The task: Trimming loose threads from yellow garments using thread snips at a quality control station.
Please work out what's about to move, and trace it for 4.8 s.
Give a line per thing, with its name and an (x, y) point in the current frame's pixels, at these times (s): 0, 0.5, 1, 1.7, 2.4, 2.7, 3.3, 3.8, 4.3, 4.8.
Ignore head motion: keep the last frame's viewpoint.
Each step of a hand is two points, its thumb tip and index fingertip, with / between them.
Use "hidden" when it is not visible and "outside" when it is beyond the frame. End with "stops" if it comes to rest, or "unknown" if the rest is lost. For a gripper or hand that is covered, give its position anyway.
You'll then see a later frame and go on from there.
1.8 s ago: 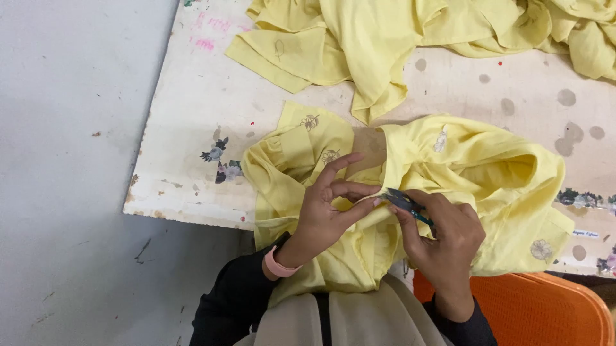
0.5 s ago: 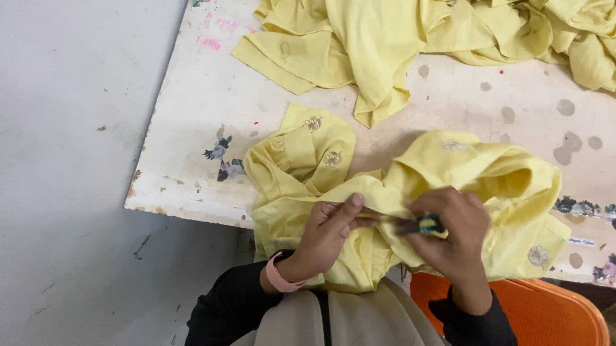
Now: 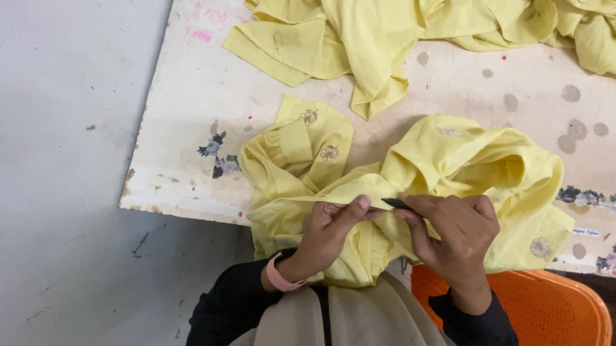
teal and black thread snips: (404, 206) (434, 203) (389, 206) (405, 198) (404, 192) (424, 180) (376, 198) (399, 193) (420, 247) (371, 207)
yellow shirt with embroidered flowers: (404, 187) (402, 186) (398, 184) (400, 184) (397, 200) (393, 200) (392, 203) (390, 206) (392, 203) (391, 200)
left hand: (369, 199)/(385, 208) (341, 195)/(356, 204) (350, 197)/(360, 215) (338, 194)/(353, 192) (315, 186)/(317, 184) (345, 196)/(340, 177) (351, 203)/(331, 200) (354, 211)/(331, 200) (348, 207)/(339, 185) (353, 215)/(353, 189)
right hand: (400, 204)/(405, 199) (412, 215)/(426, 189) (389, 203)/(390, 199) (384, 200)/(394, 177) (388, 191)/(382, 173) (423, 185)/(400, 173) (362, 195)/(365, 181) (370, 200)/(384, 175) (402, 239)/(395, 245) (377, 203)/(378, 199)

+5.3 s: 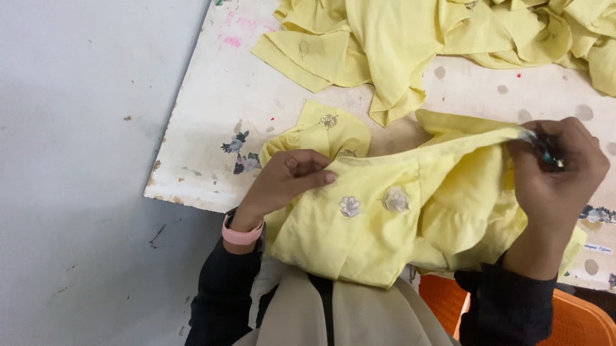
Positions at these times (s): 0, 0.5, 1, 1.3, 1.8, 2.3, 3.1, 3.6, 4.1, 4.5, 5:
teal and black thread snips: (546, 151) (427, 177) (611, 105) (596, 116) hidden hidden (373, 195) (376, 193) (374, 191) (373, 188) (381, 206)
yellow shirt with embroidered flowers: (409, 197) (414, 204) (404, 185) (366, 179) (404, 183) (410, 185) (420, 189) (429, 187) (434, 187) (428, 188) (426, 184)
left hand: (334, 176)/(336, 175) (372, 185)/(383, 182) (208, 156)/(206, 134) (101, 95)/(93, 101) (184, 130)/(173, 132) (253, 164)/(219, 113) (330, 198)/(311, 153) (335, 197)/(318, 147) (335, 194)/(321, 143) (338, 199)/(321, 154) (323, 197)/(326, 202)
right hand: (520, 143)/(525, 139) (393, 174)/(398, 159) (577, 82)/(593, 95) (565, 94)/(573, 112) outside/(613, 52) unknown

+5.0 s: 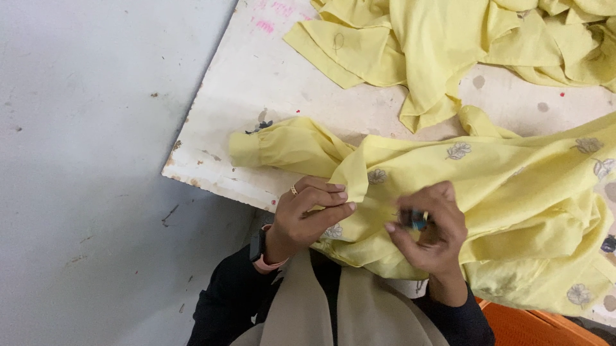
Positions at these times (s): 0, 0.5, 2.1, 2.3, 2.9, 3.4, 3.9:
teal and black thread snips: (412, 219) (397, 208) hidden (528, 193) (349, 189) (344, 199) (423, 182)
yellow shirt with embroidered flowers: (467, 204) (464, 203) (440, 169) (442, 172) (427, 171) (428, 172) (451, 183)
left hand: (351, 202)/(354, 208) (359, 206)/(353, 216) (283, 170)/(264, 148) (297, 177)/(283, 152) (316, 192)/(306, 166) (301, 195)/(296, 164) (336, 181)/(332, 180)
right hand: (381, 223)/(393, 201) (374, 208)/(381, 196) unknown

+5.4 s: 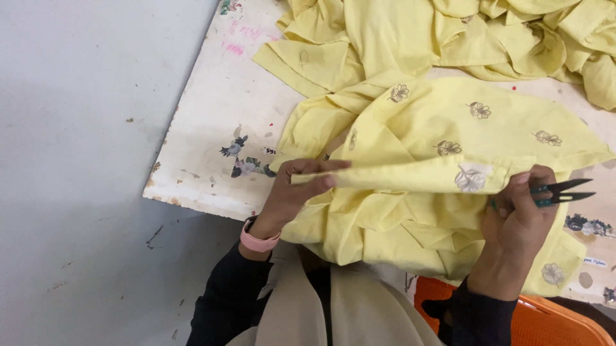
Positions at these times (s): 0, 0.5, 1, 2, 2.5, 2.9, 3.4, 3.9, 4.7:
teal and black thread snips: (552, 194) (527, 200) (430, 201) (421, 198) (405, 201) (402, 202) (413, 197) (387, 201) (396, 200)
left hand: (333, 173)/(327, 170) (374, 190)/(377, 161) (375, 184)/(390, 157) (374, 195)/(385, 151) (370, 197)/(377, 148) (366, 196)/(370, 144) (366, 196)/(365, 140) (366, 195)/(361, 137) (357, 187)/(350, 132)
right hand: (520, 172)/(527, 180) (498, 182)/(511, 183) (423, 199)/(434, 188) (409, 196)/(417, 178) (399, 199)/(403, 190) (395, 201)/(399, 194) (395, 196)/(409, 181) (389, 199)/(391, 193) (391, 199)/(396, 186)

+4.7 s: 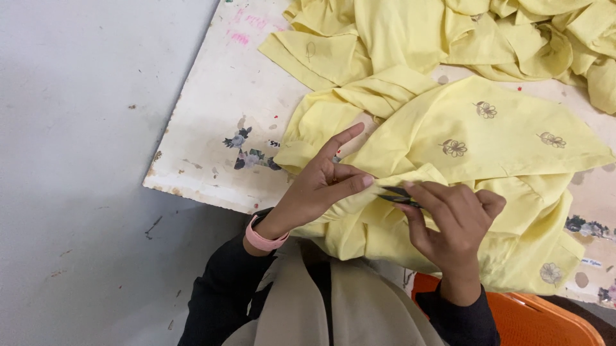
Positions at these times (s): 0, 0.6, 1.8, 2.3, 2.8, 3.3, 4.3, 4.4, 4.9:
teal and black thread snips: (404, 197) (407, 197) (389, 205) (380, 213) (373, 211) (369, 211) (390, 223) (386, 221) (382, 218)
yellow shirt with embroidered flowers: (447, 173) (443, 171) (448, 175) (446, 174) (446, 175) (441, 176) (440, 178) (439, 178) (434, 176)
left hand: (365, 183)/(359, 127) (370, 194)/(370, 148) (352, 188)/(361, 190) (362, 215)/(372, 191) (373, 225)/(381, 197) (369, 228)/(377, 197) (354, 208)/(357, 192) (353, 207)/(348, 188) (349, 205)/(341, 183)
right hand: (399, 195)/(405, 182) (399, 191)/(406, 171) (402, 206)/(401, 199) (393, 213)/(389, 210) (386, 211)/(381, 214) (383, 217)/(376, 213) (373, 224)/(387, 211) (374, 222)/(384, 213) (369, 216)/(379, 209)

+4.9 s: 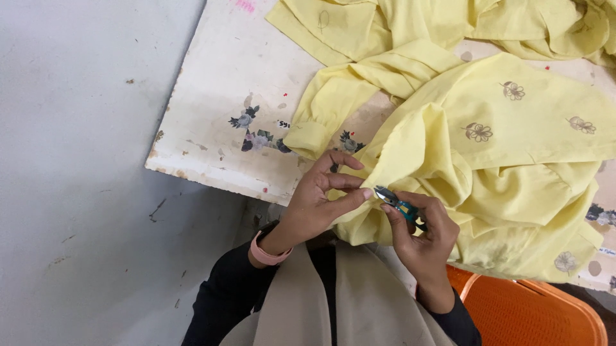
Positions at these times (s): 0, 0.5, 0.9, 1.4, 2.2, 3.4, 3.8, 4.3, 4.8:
teal and black thread snips: (402, 207) (399, 205) (448, 169) (447, 79) (375, 161) (374, 160) (354, 166) (394, 131) outside
yellow shirt with embroidered flowers: (467, 163) (467, 162) (450, 157) (440, 146) (426, 145) (426, 146) (428, 147) (432, 154) (471, 145)
left hand: (369, 193)/(360, 169) (367, 191)/(360, 164) (295, 111)/(303, 106) (299, 97)/(286, 66) (317, 170)/(288, 170) (321, 184)/(283, 176) (323, 188)/(283, 178) (350, 195)/(341, 161) (376, 229)/(369, 230)
right hand: (388, 204)/(399, 197) (387, 201)/(397, 195) (433, 158)/(451, 156) (451, 80)/(465, 27) (353, 165)/(368, 141) (357, 164)/(365, 150) (348, 165)/(349, 158) (370, 134)/(368, 123) (605, 3)/(613, 7)

